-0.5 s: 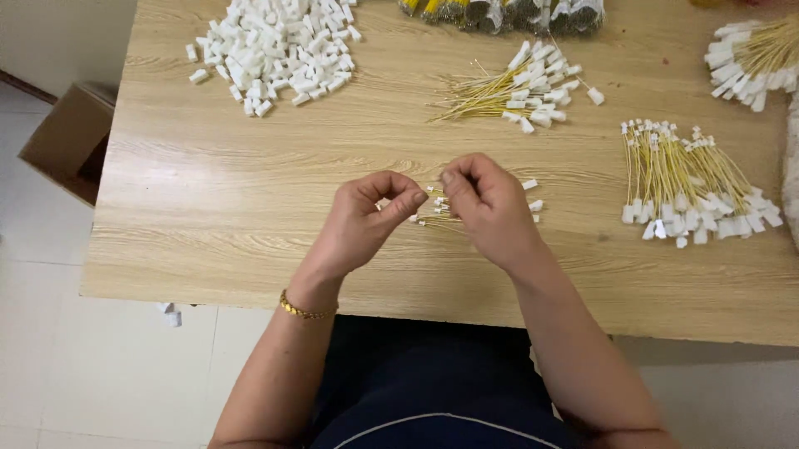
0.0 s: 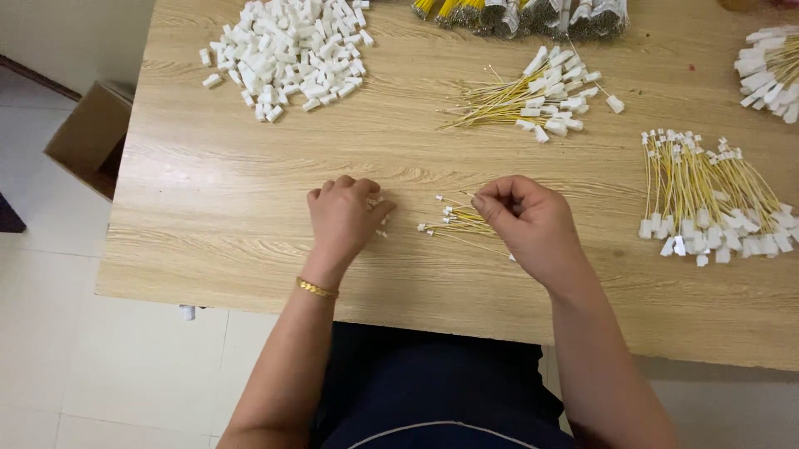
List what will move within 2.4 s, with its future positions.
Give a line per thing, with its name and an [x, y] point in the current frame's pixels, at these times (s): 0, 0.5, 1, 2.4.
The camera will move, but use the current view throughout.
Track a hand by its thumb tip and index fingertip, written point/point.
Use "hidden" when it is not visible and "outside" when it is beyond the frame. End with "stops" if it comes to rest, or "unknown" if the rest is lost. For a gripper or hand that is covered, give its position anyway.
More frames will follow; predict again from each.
yellow wire with white end sleeve: [497, 203] [506, 217] [495, 240] [486, 225]
small white plastic connector: hidden [424, 185] [452, 214] [449, 209]
left hand: [389, 207]/[375, 192] [423, 191]/[419, 183] [445, 209]/[453, 201] [436, 198]/[447, 193]
right hand: [480, 200]/[480, 196] [479, 213]/[483, 211] [476, 230]/[479, 238] [462, 224]/[462, 225]

